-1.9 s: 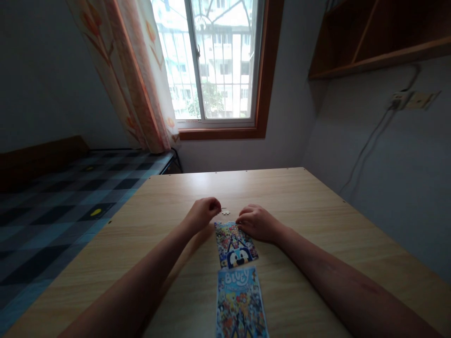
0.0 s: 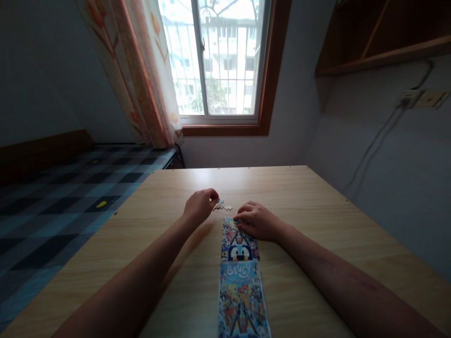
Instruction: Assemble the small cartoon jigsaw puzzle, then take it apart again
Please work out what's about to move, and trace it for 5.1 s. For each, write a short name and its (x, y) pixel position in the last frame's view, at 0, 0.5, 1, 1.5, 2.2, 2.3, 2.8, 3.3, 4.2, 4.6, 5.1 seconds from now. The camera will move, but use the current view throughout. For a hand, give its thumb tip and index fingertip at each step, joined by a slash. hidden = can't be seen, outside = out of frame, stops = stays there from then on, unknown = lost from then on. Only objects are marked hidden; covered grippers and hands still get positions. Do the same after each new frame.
small jigsaw piece: hidden hidden hidden hidden hidden hidden hidden (229, 223) (228, 212) stops
small jigsaw piece: hidden hidden hidden hidden hidden hidden hidden (238, 219) (241, 210) stops
left hand: (218, 201)/(219, 202) (214, 197)/(215, 199) (226, 220)/(228, 219) (225, 221)/(227, 217) (213, 199)/(216, 197) (212, 197)/(215, 195) (232, 225)/(233, 222) (227, 227)/(228, 226) (225, 213)/(226, 214) (218, 196)/(219, 198) (234, 209)/(237, 212)
right hand: (239, 226)/(233, 222) (239, 225)/(234, 223) (238, 224)/(236, 221) (236, 222)/(231, 219) (240, 209)/(238, 209) (244, 206)/(238, 202) (241, 221)/(240, 216) (240, 224)/(238, 219) (242, 211)/(241, 209) (242, 211)/(240, 210) (241, 211)/(238, 206)

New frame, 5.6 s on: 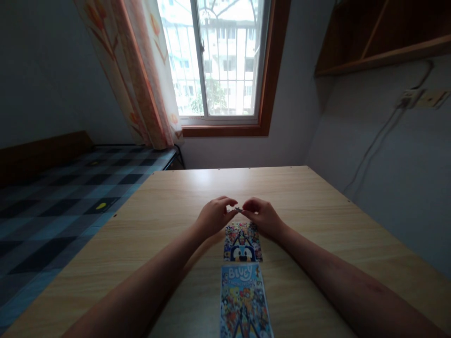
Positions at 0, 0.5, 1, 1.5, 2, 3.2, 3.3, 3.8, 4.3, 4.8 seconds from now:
small jigsaw piece: (238, 209) (244, 206) (244, 205) (238, 212) (214, 196) hidden hidden hidden hidden hidden
small jigsaw piece: hidden hidden hidden hidden hidden (250, 222) (250, 221) (244, 211) (228, 209) (228, 212)
left hand: (235, 210)/(236, 208) (220, 199)/(223, 200) (212, 201)/(217, 199) (237, 216)/(238, 212) (213, 197)/(215, 194) (239, 226)/(238, 224) (239, 227)/(239, 225) (232, 228)/(229, 229) stops
right hand: (242, 212)/(243, 211) (245, 209)/(246, 206) (245, 207)/(246, 207) (240, 215)/(240, 211) (250, 206)/(246, 204) (251, 226)/(251, 223) (250, 224)/(250, 222) (243, 214)/(246, 214) (226, 206)/(228, 205) (239, 211)/(236, 209)

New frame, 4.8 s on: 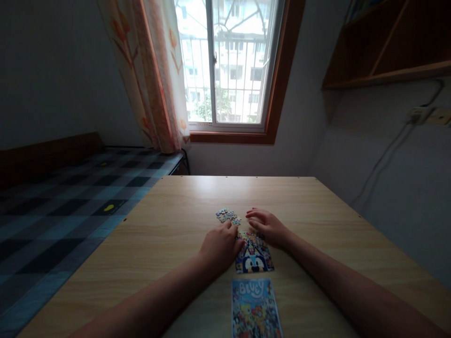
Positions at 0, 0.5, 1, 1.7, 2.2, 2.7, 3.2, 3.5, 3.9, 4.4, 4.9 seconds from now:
small jigsaw piece: hidden hidden hidden (248, 237) (250, 230) (251, 226) (250, 232) (247, 227) (249, 229) (254, 225) (255, 224)
left hand: (242, 241)/(237, 238) (241, 240)/(243, 235) (239, 240)/(242, 234) (238, 237)/(241, 235) (229, 223)/(233, 223) (235, 225)/(238, 226) (247, 237)/(249, 233) (240, 228)/(242, 226) (244, 231)/(245, 229) (227, 213)/(226, 216) (221, 210)/(222, 212)
right hand: (250, 222)/(246, 218) (251, 239)/(248, 232) (251, 239)/(249, 236) (254, 237)/(252, 237) (255, 230)/(254, 229) (256, 226)/(255, 223) (253, 235)/(251, 226) (256, 229)/(253, 224) (253, 231)/(253, 231) (257, 225)/(255, 227) (258, 224)/(257, 226)

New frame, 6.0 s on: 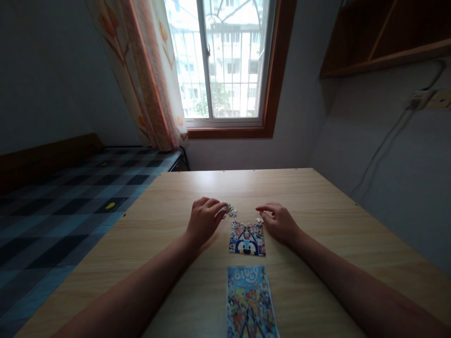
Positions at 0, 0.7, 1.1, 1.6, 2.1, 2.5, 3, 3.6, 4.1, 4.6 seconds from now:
small jigsaw piece: (259, 220) (260, 218) (262, 215) (259, 213) (246, 226) (215, 200) (216, 206) hidden hidden hidden
left hand: (226, 211)/(228, 208) (207, 202)/(213, 196) (210, 216)/(218, 205) (223, 212)/(225, 206) (244, 231)/(245, 228) (216, 203)/(217, 199) (214, 205)/(216, 206) (219, 205)/(221, 206) (239, 231)/(235, 229) (238, 232)/(235, 228)
right hand: (261, 214)/(255, 212) (262, 219)/(257, 220) (265, 214)/(259, 212) (261, 212)/(257, 209) (246, 227)/(242, 218) (260, 215)/(253, 212) (255, 222)/(249, 221) (249, 229)/(246, 221) (247, 235)/(246, 224) (249, 229)/(245, 225)

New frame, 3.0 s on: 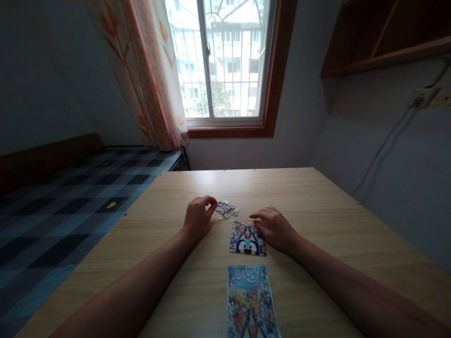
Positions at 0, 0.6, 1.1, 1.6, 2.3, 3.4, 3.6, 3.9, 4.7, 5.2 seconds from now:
left hand: (215, 204)/(216, 205) (220, 204)/(221, 206) (240, 230)/(236, 228) (239, 232)/(236, 227) (235, 226)/(235, 226) (233, 223)/(237, 225) (227, 219)/(232, 218) (219, 207)/(221, 203) (216, 203)/(217, 205) (231, 214)/(233, 210)
right hand: (256, 222)/(249, 220) (250, 228)/(247, 220) (248, 235)/(246, 224) (250, 228)/(246, 224) (250, 229)/(246, 225) (250, 229)/(247, 230) (251, 229)/(247, 230) (252, 222)/(250, 222) (251, 222)/(250, 221) (251, 222)/(248, 216)

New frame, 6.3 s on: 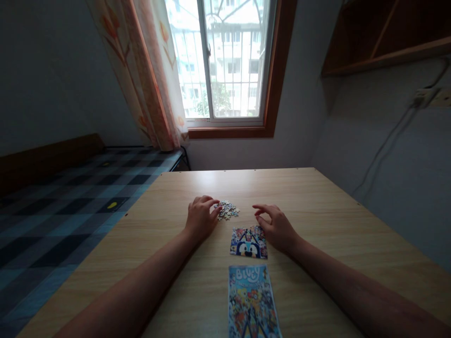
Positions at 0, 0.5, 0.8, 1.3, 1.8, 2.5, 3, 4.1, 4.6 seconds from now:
small jigsaw piece: hidden hidden (257, 229) (254, 228) (257, 222) (259, 218) (257, 218) (257, 212) (257, 212)
left hand: (220, 205)/(219, 203) (234, 221)/(236, 220) (245, 242)/(239, 233) (244, 241)/(239, 234) (241, 231)/(238, 232) (240, 230)/(238, 231) (239, 230)/(238, 231) (236, 230)/(238, 233) (234, 228)/(237, 232)
right hand: (259, 217)/(252, 208) (257, 225)/(259, 225) (255, 240)/(260, 235) (258, 232)/(253, 230) (259, 226)/(255, 226) (260, 219)/(257, 220) (260, 219)/(259, 219) (249, 241)/(247, 243) (250, 243)/(245, 240)

